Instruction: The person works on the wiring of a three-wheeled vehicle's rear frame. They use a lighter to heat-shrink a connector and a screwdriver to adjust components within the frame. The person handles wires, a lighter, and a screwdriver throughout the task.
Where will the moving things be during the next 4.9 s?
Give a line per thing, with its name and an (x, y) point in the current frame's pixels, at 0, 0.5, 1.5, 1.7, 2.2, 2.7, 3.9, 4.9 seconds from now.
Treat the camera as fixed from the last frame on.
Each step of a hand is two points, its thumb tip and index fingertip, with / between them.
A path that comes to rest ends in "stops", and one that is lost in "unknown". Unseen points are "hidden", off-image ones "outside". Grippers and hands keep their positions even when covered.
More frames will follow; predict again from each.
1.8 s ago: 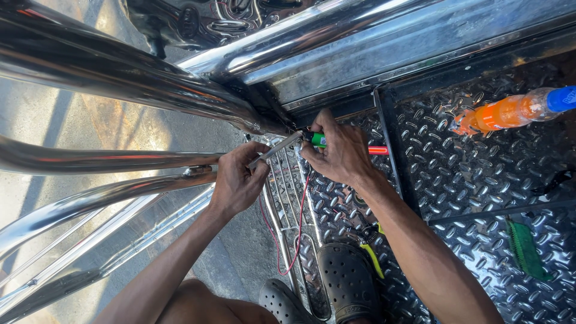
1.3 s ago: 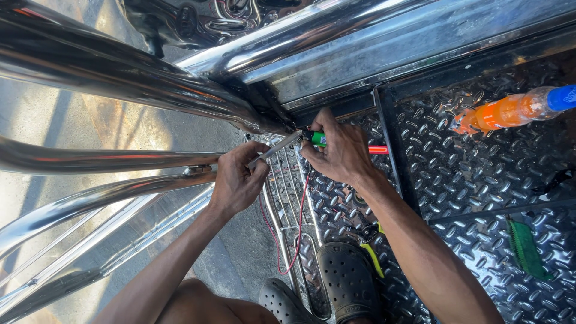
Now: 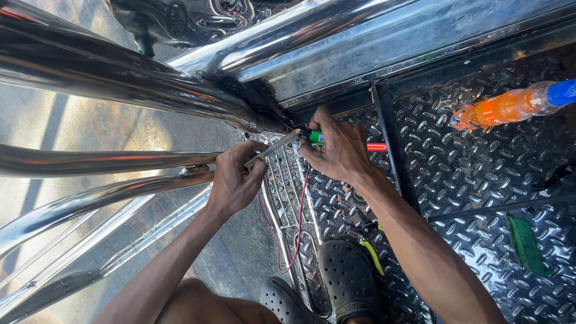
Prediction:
green lighter: (317, 137) (317, 136) (323, 170) (340, 168) (341, 162) (344, 150) (322, 122) (294, 162)
translucent grey glue stick: (273, 148) (272, 148) (299, 143) (321, 142) (313, 142) (312, 131) (299, 118) (289, 130)
left hand: (256, 158)/(268, 151) (256, 158)/(268, 151) (299, 170)/(298, 159) (276, 149)/(295, 141) (253, 139)/(259, 123) (250, 139)/(254, 122) (261, 130)/(259, 121) (265, 130)/(260, 123)
right hand: (302, 142)/(313, 130) (302, 142)/(313, 130) (294, 155)/(297, 146) (315, 152)/(314, 146) (317, 152)/(319, 141) (317, 143)/(318, 128) (301, 123)/(301, 116) (288, 158)/(288, 150)

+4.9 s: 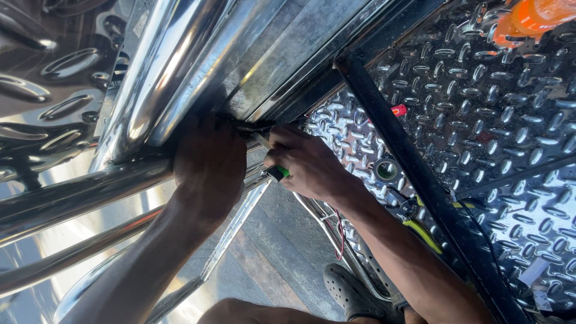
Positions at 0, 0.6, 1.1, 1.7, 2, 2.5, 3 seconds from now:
green lighter: (279, 172) (300, 157) (309, 164) (309, 161) (288, 166) (356, 183) outside
translucent grey glue stick: (264, 142) (279, 152) (285, 155) (285, 153) (271, 148) (331, 188) hidden
left hand: (230, 158)/(228, 150) (233, 159)/(234, 150) (235, 156)/(235, 149) (238, 152)/(236, 149) (238, 157)/(234, 152) (230, 160)/(232, 151) (210, 155)/(219, 143)
right hand: (273, 169)/(268, 162) (267, 153)/(262, 143) (276, 157)/(270, 150) (277, 153)/(271, 148) (279, 156)/(270, 154) (319, 191)/(322, 186) outside

